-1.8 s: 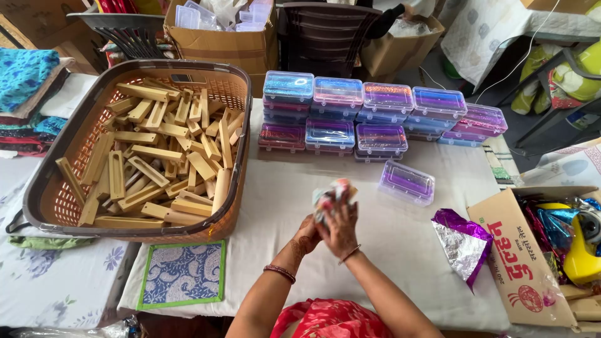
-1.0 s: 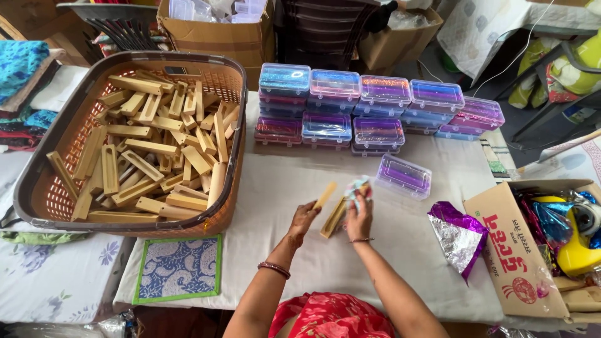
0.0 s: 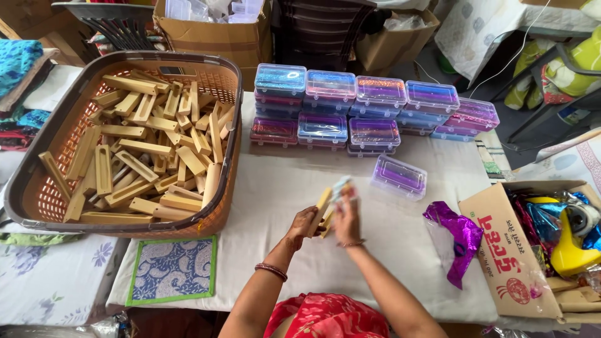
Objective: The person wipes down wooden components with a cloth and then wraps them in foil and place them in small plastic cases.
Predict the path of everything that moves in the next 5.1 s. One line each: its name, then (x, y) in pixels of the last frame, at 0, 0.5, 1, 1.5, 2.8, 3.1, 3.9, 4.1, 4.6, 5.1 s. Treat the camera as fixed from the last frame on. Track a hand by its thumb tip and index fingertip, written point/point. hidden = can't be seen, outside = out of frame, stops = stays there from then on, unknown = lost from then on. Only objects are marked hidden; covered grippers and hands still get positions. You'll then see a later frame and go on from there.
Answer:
light blue patterned cloth: (342, 190) (346, 205) (327, 199) (331, 199) (351, 210) (338, 199) (347, 185) (342, 190) (359, 181) (349, 190)
slotted wooden block: (320, 208) (315, 207) (321, 188) (331, 188) (315, 196) (325, 214) (335, 210) (322, 201) (327, 205) (326, 219)
slotted wooden block: (327, 223) (327, 223) hidden hidden (322, 202) (329, 218) (327, 222) (325, 207) (331, 207) (332, 221)
left hand: (314, 211)/(321, 207) (313, 219)/(308, 207) (298, 195)/(323, 198) (314, 192)/(332, 198) (319, 222)/(313, 197) (328, 210)/(331, 205) (333, 219)/(333, 211) (318, 204)/(327, 197) (319, 203)/(328, 200) (321, 211)/(330, 204)
right hand: (336, 205)/(341, 188) (323, 216)/(343, 199) (313, 219)/(316, 203) (324, 214)/(325, 198) (339, 225)/(342, 208) (333, 215)/(333, 198) (350, 187)/(352, 185) (334, 211)/(342, 197) (352, 199)/(351, 185) (342, 209)/(339, 196)

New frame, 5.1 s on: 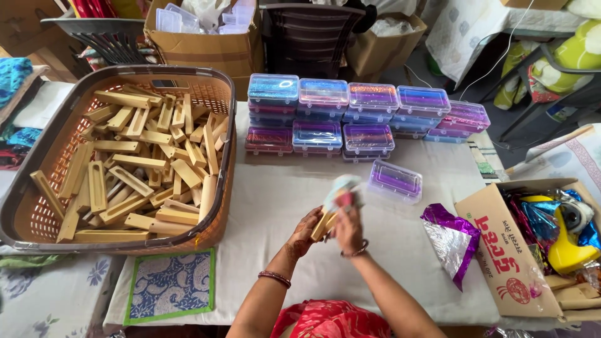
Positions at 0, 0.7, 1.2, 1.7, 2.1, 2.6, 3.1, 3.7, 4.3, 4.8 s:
light blue patterned cloth: (344, 192) (347, 193) (328, 194) (344, 193) (341, 201) (336, 202) (324, 207) (364, 201) (329, 203) (329, 207)
slotted wooden block: (322, 223) (325, 214) (313, 220) (319, 216) (317, 217) (313, 218) (305, 219) (316, 216) (306, 219) (303, 219)
slotted wooden block: (328, 225) (327, 219) (314, 224) (321, 221) (317, 221) (313, 222) (306, 223) (333, 216) (308, 224) (304, 224)
left hand: (317, 215)/(326, 207) (324, 227)/(319, 209) (306, 233)/(300, 218) (307, 231)/(299, 217) (305, 230)/(297, 217) (306, 228)/(298, 216) (302, 230)/(298, 217) (314, 240)/(295, 205) (299, 235)/(288, 203) (298, 232)/(285, 202)
right hand: (338, 212)/(333, 199) (339, 207)/(343, 194) (328, 215)/(323, 202) (346, 204)/(340, 197) (342, 220)/(340, 209) (328, 225)/(329, 206) (313, 228)/(311, 211) (356, 208)/(361, 198) (325, 219)/(325, 206) (323, 227)/(322, 210)

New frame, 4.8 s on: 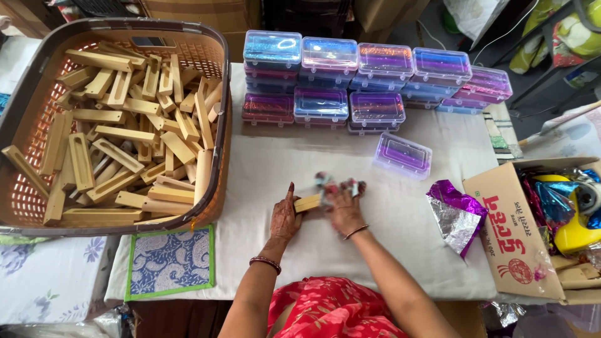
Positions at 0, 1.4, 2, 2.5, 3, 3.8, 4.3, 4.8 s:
light blue patterned cloth: (336, 188) (313, 181) (335, 187) (335, 183) (358, 175) (352, 174) (354, 180) (345, 188)
slotted wooden block: (309, 201) (318, 195) (326, 192) (314, 184) (321, 183) (328, 206) (326, 204) (327, 211)
slotted wooden block: (310, 207) (320, 201) (330, 194) (320, 186) (327, 185) (332, 210) (329, 209) (331, 216)
left hand: (303, 214)/(290, 183) (304, 215)/(290, 182) (327, 196)/(326, 195) (305, 189)/(316, 187) (313, 185)/(324, 187) (326, 199)/(334, 202) (322, 199)/(331, 204) (327, 203)/(338, 198)
right hand: (329, 209)/(329, 191) (312, 197)/(308, 182) (338, 209)/(335, 196) (336, 200)/(332, 186) (348, 191)/(345, 182) (348, 182)/(347, 176) (353, 179)/(355, 164) (332, 181)/(342, 173)

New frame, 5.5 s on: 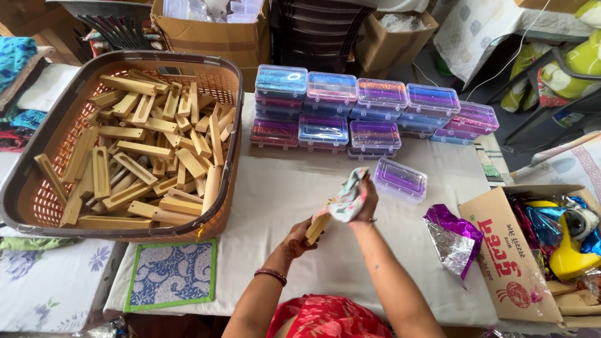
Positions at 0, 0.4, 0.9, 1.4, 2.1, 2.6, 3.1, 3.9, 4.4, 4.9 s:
light blue patterned cloth: (349, 195) (341, 208) (341, 206) (335, 226) (346, 220) (342, 220) (341, 218) (318, 217) (353, 215) (329, 215)
slotted wooden block: (317, 224) (323, 227) (324, 229) (318, 219) (323, 215) (316, 218) (315, 219) (307, 234) (322, 210) (309, 214)
slotted wooden block: (321, 229) (326, 233) (327, 235) (319, 226) (325, 221) (317, 223) (316, 225) (311, 239) (326, 218) (309, 223)
left hand: (313, 217)/(321, 222) (320, 220)/(329, 220) (321, 224)/(329, 226) (308, 233)/(302, 216) (309, 231)/(302, 216) (304, 234)/(300, 218) (304, 233)/(300, 218) (308, 222)/(311, 228) (314, 229)/(315, 218) (306, 230)/(297, 210)
right hand: (369, 176)/(358, 176) (337, 197)/(342, 194) (339, 203)/(343, 203) (337, 218)/(336, 206) (351, 208)/(345, 192) (342, 223)/(336, 207) (338, 229)/(336, 210) (315, 229)/(314, 208) (355, 215)/(357, 204) (329, 232)/(328, 219)

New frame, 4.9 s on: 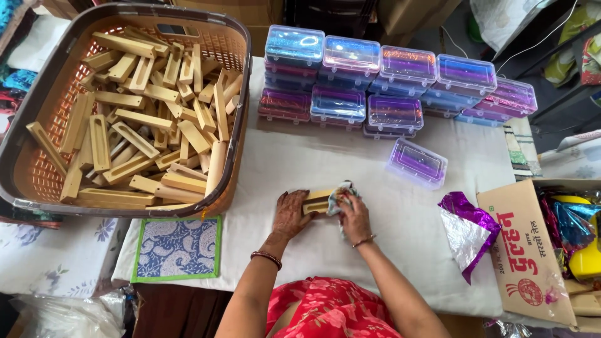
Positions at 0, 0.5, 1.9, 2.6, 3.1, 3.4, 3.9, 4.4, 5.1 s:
light blue patterned cloth: (341, 198) (352, 197) (343, 181) (344, 193) (344, 185) (326, 198) (333, 196) (335, 201) (343, 184)
slotted wooden block: (319, 207) (327, 209) (319, 198) (319, 196) (315, 199) (327, 190) (314, 201) (322, 194) (311, 202)
left hand: (315, 213)/(307, 191) (317, 205)/(313, 193) (310, 212)/(299, 178) stops
right hand: (339, 215)/(339, 202) (351, 200)/(361, 189) (339, 191)/(334, 179) (331, 203)/(326, 192) (330, 191)/(336, 169) (320, 208)/(316, 200) (324, 199)/(321, 189) (326, 209)/(319, 200) (313, 195)/(329, 177)

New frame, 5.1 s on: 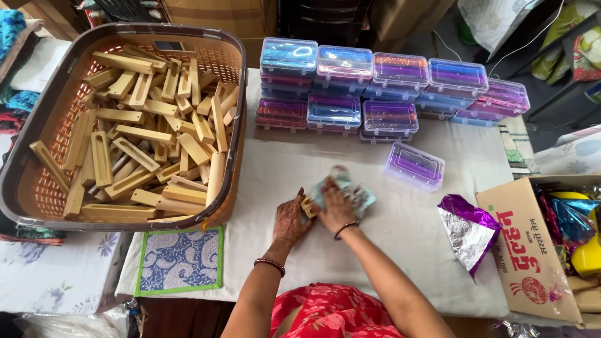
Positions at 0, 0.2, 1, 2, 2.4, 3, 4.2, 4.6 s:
light blue patterned cloth: (343, 191) (326, 206) (341, 188) (316, 196) (352, 192) (367, 185) (324, 213) (341, 208)
slotted wooden block: (309, 203) (329, 193) (320, 199) (336, 197) (331, 200) (331, 205) (336, 202) (320, 207)
slotted wooden block: (312, 210) (335, 198) (323, 205) (339, 201) (333, 205) (336, 209) (339, 207) (321, 213)
left hand: (313, 220)/(300, 188) (306, 221)/(302, 194) (315, 211)/(310, 203) (306, 216)/(304, 205) (327, 212)/(322, 192) (322, 204)/(328, 208) (307, 220)/(302, 206) (314, 222)/(308, 206)
right hand: (314, 203)/(329, 185) (312, 229)/(312, 213) (335, 209)/(330, 191) (313, 211)/(308, 196) (355, 205)/(349, 187) (363, 183)/(369, 177) (310, 222)/(305, 213) (344, 202)/(340, 188)

